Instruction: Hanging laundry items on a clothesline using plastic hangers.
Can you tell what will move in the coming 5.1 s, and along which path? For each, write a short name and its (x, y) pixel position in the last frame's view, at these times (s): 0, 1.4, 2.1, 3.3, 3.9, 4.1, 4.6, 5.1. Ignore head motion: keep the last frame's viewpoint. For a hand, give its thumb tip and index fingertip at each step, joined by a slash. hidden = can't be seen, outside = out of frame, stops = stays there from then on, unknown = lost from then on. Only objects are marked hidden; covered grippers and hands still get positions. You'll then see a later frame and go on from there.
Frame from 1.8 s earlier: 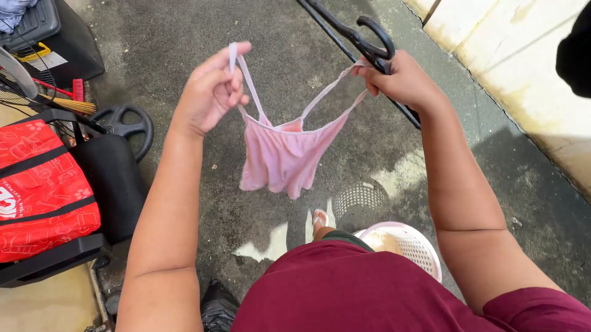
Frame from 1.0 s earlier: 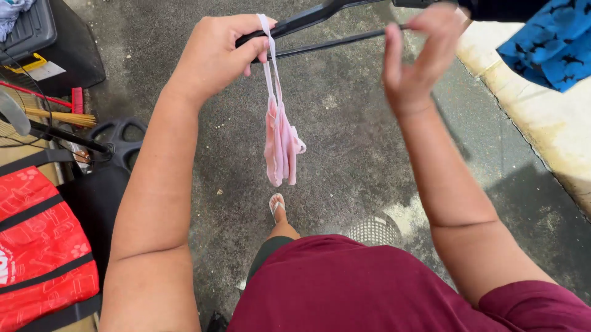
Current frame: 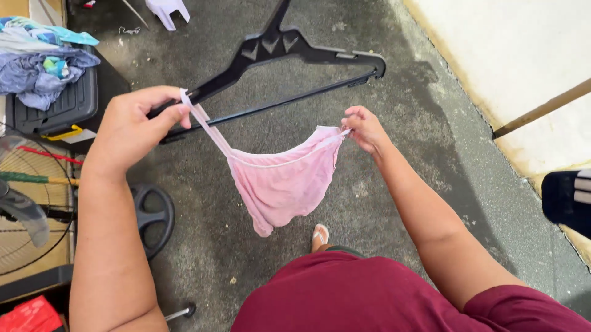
pink camisole: (284, 183) outside outside outside outside outside outside outside
black hanger with heart cutouts: (272, 51) outside outside outside outside outside outside outside
left hand: (183, 109)/(189, 111) outside outside outside outside outside outside outside
right hand: (345, 120)/(347, 111) outside outside outside outside outside outside outside

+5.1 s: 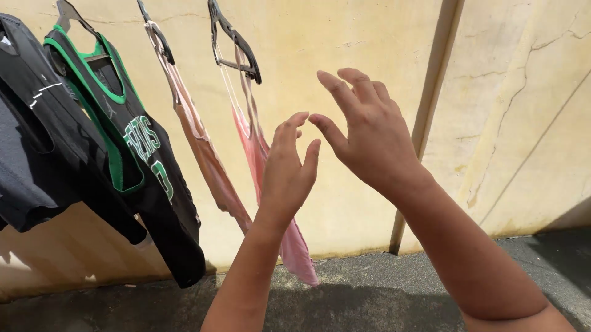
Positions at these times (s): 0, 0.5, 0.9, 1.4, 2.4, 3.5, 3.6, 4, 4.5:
left hand: (318, 141)/(306, 114) outside unknown
right hand: (313, 117)/(327, 73) outside unknown

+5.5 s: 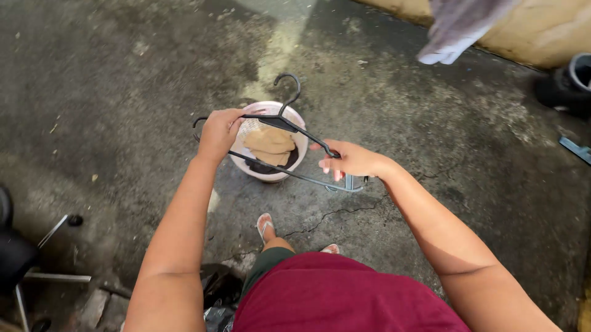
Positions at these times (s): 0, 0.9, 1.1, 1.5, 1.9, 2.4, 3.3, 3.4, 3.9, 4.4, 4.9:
tan ribbed shorts: (270, 144) (270, 144) (270, 144) (234, 82) (222, 59) (158, 52) (110, 67) (100, 58) (113, 26) (11, 7) outside
black notched plastic hanger: (279, 125) (279, 87) (298, 90) (300, 96) (273, 85) (223, 52) (243, 32) (232, 21) outside outside outside
left hand: (243, 122)/(245, 114) (238, 125)/(238, 125) (271, 147)/(272, 146) (274, 140)/(278, 131) (240, 99)/(238, 97) (221, 96)/(201, 83) (135, 10)/outside (121, 3)/outside outside outside outside
right hand: (322, 163)/(311, 150) (286, 100)/(284, 103) (302, 105)/(300, 106) (302, 109)/(300, 109) (273, 106)/(274, 98) (234, 81)/(240, 81) (263, 41)/(262, 29) (248, 31)/(248, 20) outside (190, 27)/(199, 25) outside

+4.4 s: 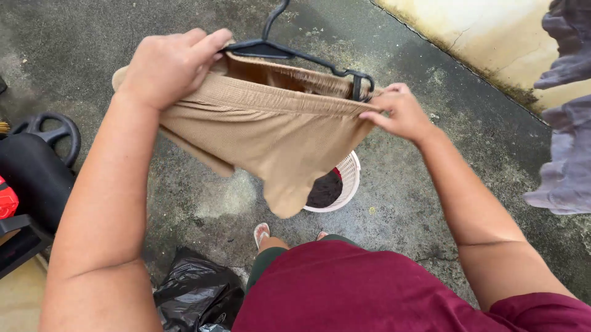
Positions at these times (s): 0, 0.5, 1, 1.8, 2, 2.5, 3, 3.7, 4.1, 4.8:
tan ribbed shorts: (272, 129) (256, 103) (227, 40) outside outside outside outside outside outside outside
black notched plastic hanger: (261, 50) (241, 34) outside outside outside outside outside outside outside outside
left hand: (218, 53)/(228, 38) (187, 30)/(192, 14) outside outside outside outside outside outside outside outside
right hand: (359, 118)/(365, 115) (292, 42)/(307, 38) outside outside outside outside outside outside outside outside

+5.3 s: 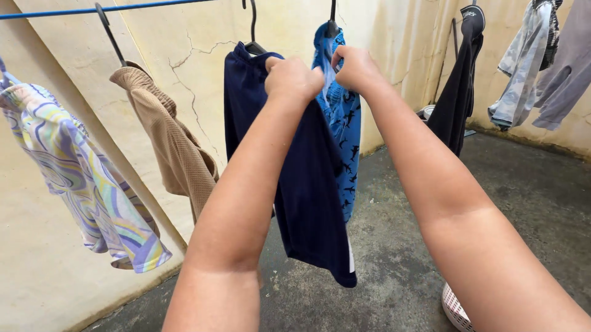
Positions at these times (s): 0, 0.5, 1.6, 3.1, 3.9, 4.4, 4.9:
navy white-striped shorts on a hanger: (295, 171) (270, 182) hidden hidden hidden hidden hidden
blue shark-print shorts on a hanger: (340, 115) (341, 146) (302, 240) stops
left hand: (311, 70)/(298, 65) (256, 102)/(247, 82) (518, 286)/(517, 272) outside outside (583, 122)/(558, 129) (569, 275)/(562, 276)
right hand: (339, 76)/(336, 69) (342, 82)/(331, 70) outside outside outside outside outside

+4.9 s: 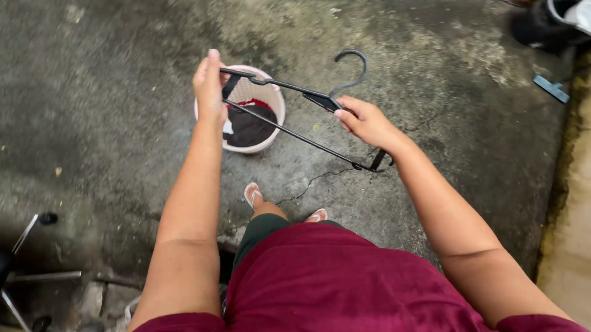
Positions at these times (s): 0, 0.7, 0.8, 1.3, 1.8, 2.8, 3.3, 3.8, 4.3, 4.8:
black notched plastic hanger: (321, 101) (218, 59) (229, 61) (255, 68) (195, 46) outside outside outside outside outside
dark gray garment: (251, 125) (251, 125) (251, 125) (251, 123) (194, 80) (37, 1) outside outside outside outside
left hand: (204, 58)/(217, 68) (191, 124)/(192, 124) (225, 127)/(222, 127) (245, 144)/(243, 142) (186, 63)/(177, 53) (60, 53)/(74, 50) outside outside outside outside
right hand: (337, 114)/(333, 107) (231, 69)/(231, 60) (239, 71)/(239, 65) (262, 76)/(261, 74) (204, 57)/(206, 57) outside outside outside outside outside

